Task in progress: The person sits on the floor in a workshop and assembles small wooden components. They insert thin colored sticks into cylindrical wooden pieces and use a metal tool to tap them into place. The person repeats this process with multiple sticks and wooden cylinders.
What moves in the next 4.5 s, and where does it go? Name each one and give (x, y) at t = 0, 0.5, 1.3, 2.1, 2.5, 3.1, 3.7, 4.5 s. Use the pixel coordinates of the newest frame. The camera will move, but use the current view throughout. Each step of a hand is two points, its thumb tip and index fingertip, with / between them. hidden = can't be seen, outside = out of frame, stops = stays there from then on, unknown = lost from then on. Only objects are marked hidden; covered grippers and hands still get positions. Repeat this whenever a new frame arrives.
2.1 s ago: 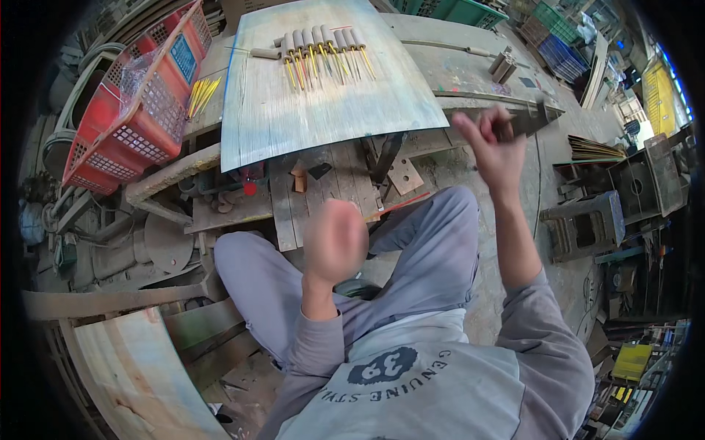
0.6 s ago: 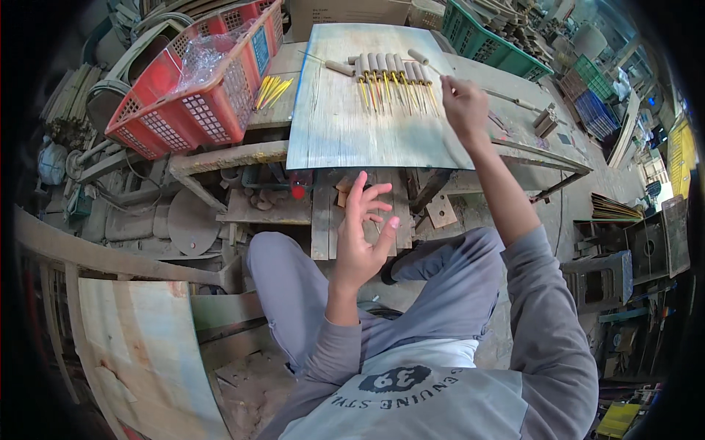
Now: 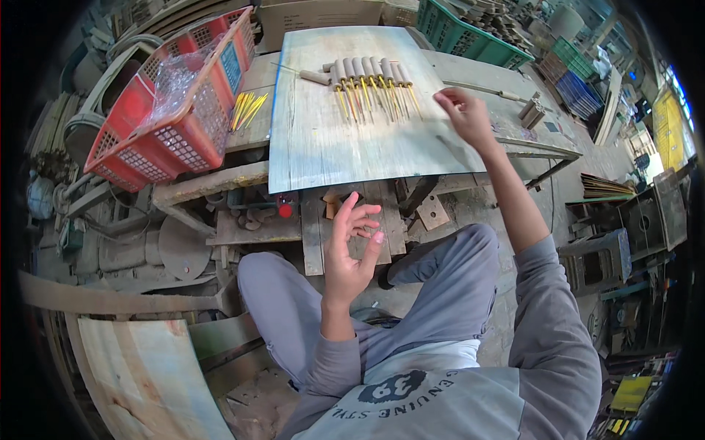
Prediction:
hollow wooden cylinder: hidden hidden (450, 123) (278, 240) (278, 231) (351, 249) (353, 250) (361, 262)
thin yellow stick: hidden hidden hidden (246, 108) (288, 110) (387, 204) (393, 247) (405, 265)
left hand: (380, 233)/(356, 194) (364, 240)/(351, 210) (351, 221)/(329, 194) (271, 242)/(295, 231) (285, 237)/(279, 215) (369, 256)/(350, 227) (367, 257)/(358, 232) (370, 269)/(369, 241)
right hand: (435, 98)/(442, 95) (498, 85)/(496, 75) (453, 97)/(452, 96) (258, 115)/(250, 115) (284, 86)/(277, 92) (416, 175)/(404, 162) (410, 237)/(399, 239) (428, 241)/(414, 265)

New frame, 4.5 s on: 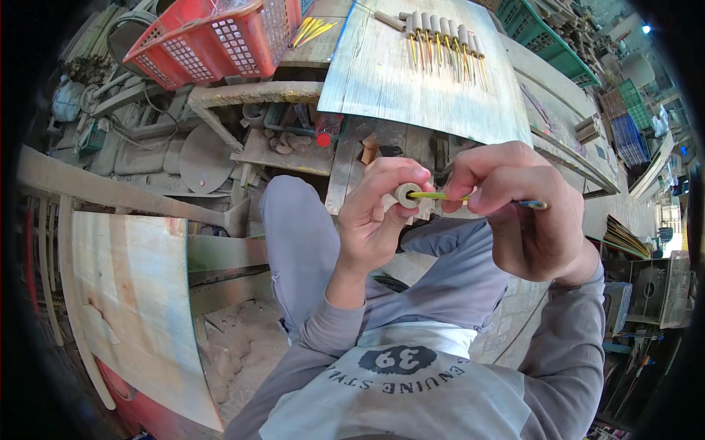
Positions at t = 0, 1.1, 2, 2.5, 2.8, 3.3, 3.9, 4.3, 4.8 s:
hollow wooden cylinder: (407, 195) (400, 207) (401, 212) stops
thin yellow stick: (468, 199) (458, 211) (460, 217) (461, 217) (463, 218) (460, 218) (463, 221) stops
left hand: (415, 205)/(420, 176) (415, 217)/(402, 196) (418, 221)/(406, 202) (421, 222)/(412, 201) (418, 221)/(406, 194) (417, 223)/(406, 196) (419, 225)/(408, 196) (422, 224)/(410, 195) (424, 222)/(411, 194)
right hand: (493, 186)/(484, 196) (484, 193)/(465, 203) (486, 197)/(469, 207) (486, 200)/(471, 210) (492, 197)/(477, 211) (489, 198)/(476, 212) (491, 200)/(477, 217) (491, 216)/(470, 214) (494, 201)/(481, 219)

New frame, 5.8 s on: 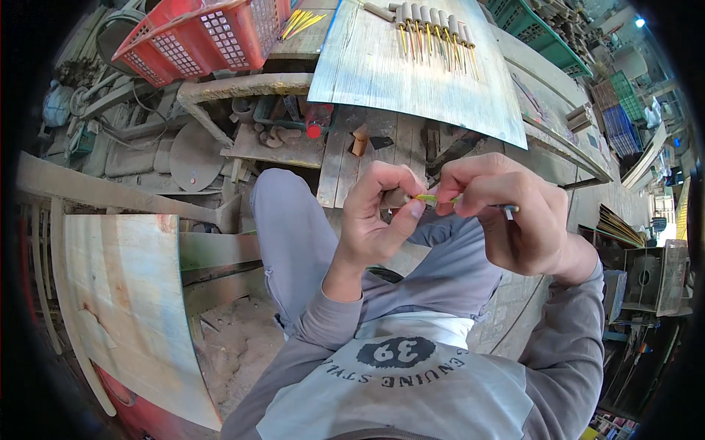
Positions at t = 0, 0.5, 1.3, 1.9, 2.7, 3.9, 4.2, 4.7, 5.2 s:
flat metal wrench: (528, 97) (528, 97) (568, 143) (595, 207) (553, 203) (577, 203) (612, 189) (557, 203) (553, 174)
hollow wooden cylinder: (399, 198) (408, 195) (418, 191) hidden hidden (439, 200) (442, 201) (440, 203) (448, 206)
thin yellow stick: (458, 201) (433, 184) (458, 183) (487, 207) (492, 212) (479, 185) (481, 187) (477, 194) (486, 201)
left hand: (418, 205)/(408, 189) (404, 195)/(396, 185) (435, 190)/(429, 186) (459, 210)/(455, 206) (463, 211)/(461, 207) (454, 198)/(448, 195) (454, 199)/(450, 195) (451, 200)/(449, 199) (463, 210)/(461, 203)
right hand: (480, 209)/(460, 194) (482, 172)/(475, 103) (546, 148)/(553, 152) (557, 183)/(567, 200) (548, 189)/(561, 208) (576, 201)/(561, 182) (604, 209)/(593, 192) (585, 216)/(579, 190) (545, 204)/(533, 182)

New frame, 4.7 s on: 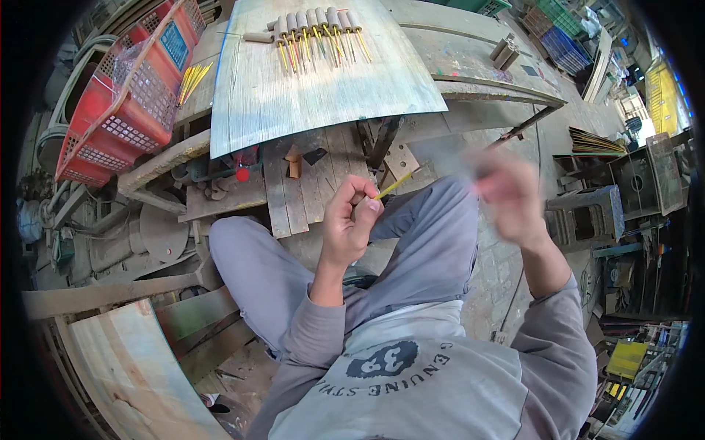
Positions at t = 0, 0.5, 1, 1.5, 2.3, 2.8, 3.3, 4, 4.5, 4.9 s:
flat metal wrench: (468, 167) (455, 135) (487, 124) (493, 126) (485, 134) (525, 115) (561, 117) (455, 178) (539, 134) (461, 52)
hollow wooden cylinder: (362, 207) (373, 206) (382, 205) (383, 211) (371, 209) (374, 209) hidden hidden hidden hidden
thin yellow stick: (398, 183) (410, 185) (425, 182) (422, 184) (414, 186) (412, 180) (417, 191) (419, 200) (415, 195) (419, 172)
left hand: (372, 199)/(370, 199) (388, 205)/(385, 198) (401, 209)/(395, 190) (402, 211)/(398, 191) (391, 205)/(388, 196) (387, 202)/(384, 200) (391, 210)/(390, 208) (394, 214)/(394, 213) (390, 214)/(391, 210) (400, 209)/(396, 197)
right hand: (519, 165)/(503, 135) (464, 170)/(447, 149) (455, 157)/(451, 162) (451, 153)/(449, 159) (439, 162)/(441, 165) (489, 138)/(515, 150) (480, 129)/(500, 143) (455, 154)/(494, 165) (484, 131)/(517, 140) (454, 56)/(470, 61)

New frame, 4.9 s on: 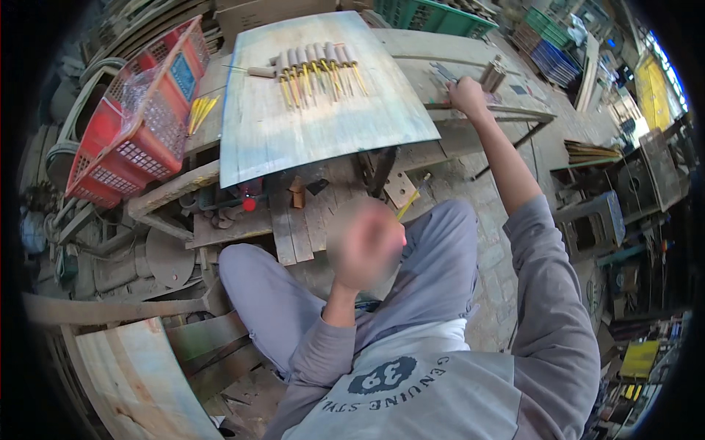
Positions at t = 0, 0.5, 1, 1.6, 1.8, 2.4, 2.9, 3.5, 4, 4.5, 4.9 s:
hollow wooden cylinder: hidden (360, 234) (348, 53) (335, 138) (339, 228) (348, 221) (339, 50) stops
thin yellow stick: (412, 199) (396, 209) (364, 67) (375, 152) (375, 222) (380, 214) (352, 61) (354, 81) stops
left hand: (396, 234)/(392, 224) (376, 234)/(377, 221) (302, 212)/(310, 198) (286, 235)/(262, 194) (319, 256)/(286, 214) (329, 251)/(296, 223) (244, 227)/(229, 213) (240, 224)/(238, 214) (239, 223)/(242, 210) (264, 209)/(270, 199) (277, 210)/(281, 200)
right hand: (441, 84)/(457, 87) (420, 202)/(410, 190) (373, 67)/(372, 79) (384, 144)/(389, 166) (377, 209)/(386, 231) (386, 204)/(389, 224) (366, 65)/(365, 68) (323, 46)/(334, 43) (345, 39)/(356, 25) (494, 76)/(498, 71) (487, 77)/(494, 74)

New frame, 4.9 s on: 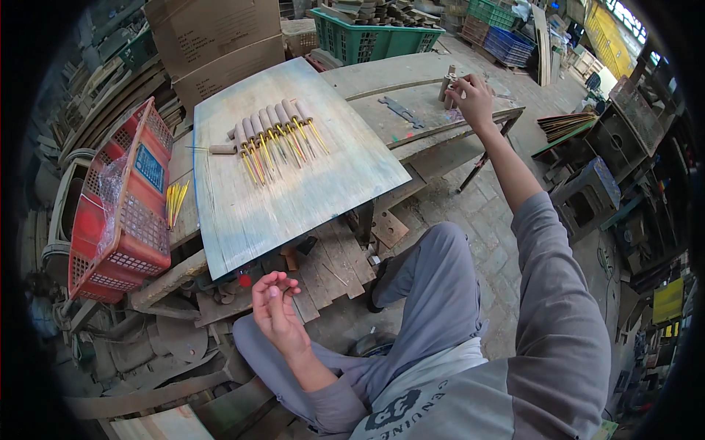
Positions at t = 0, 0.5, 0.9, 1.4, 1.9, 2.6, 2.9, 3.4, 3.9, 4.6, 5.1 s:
hollow wooden cylinder: (454, 96) (389, 237) (261, 303) (242, 307) (251, 300) (253, 296) (251, 298) (260, 299) (304, 326) (310, 333) (309, 323)
thin yellow stick: hidden hidden hidden hidden hidden (186, 200) (182, 202) (288, 235) (330, 321) (351, 354) (351, 325)
left hand: (272, 288)/(273, 276) (321, 293)/(321, 270) (256, 311)/(242, 291) (243, 315)/(226, 299) (252, 308)/(237, 292) (253, 304)/(238, 289) (252, 306)/(236, 290) (261, 310)/(248, 288) (324, 346)/(295, 315) (310, 357)/(304, 318) (317, 341)/(302, 310)
right hand: (451, 91)/(457, 86) (402, 215)/(400, 206) (231, 257)/(225, 251) (196, 179)/(191, 179) (180, 167)/(178, 164) (199, 190)/(195, 192) (192, 189)/(188, 192) (294, 216)/(277, 211) (340, 316)/(332, 312) (326, 365)/(309, 358) (341, 338)/(312, 336)

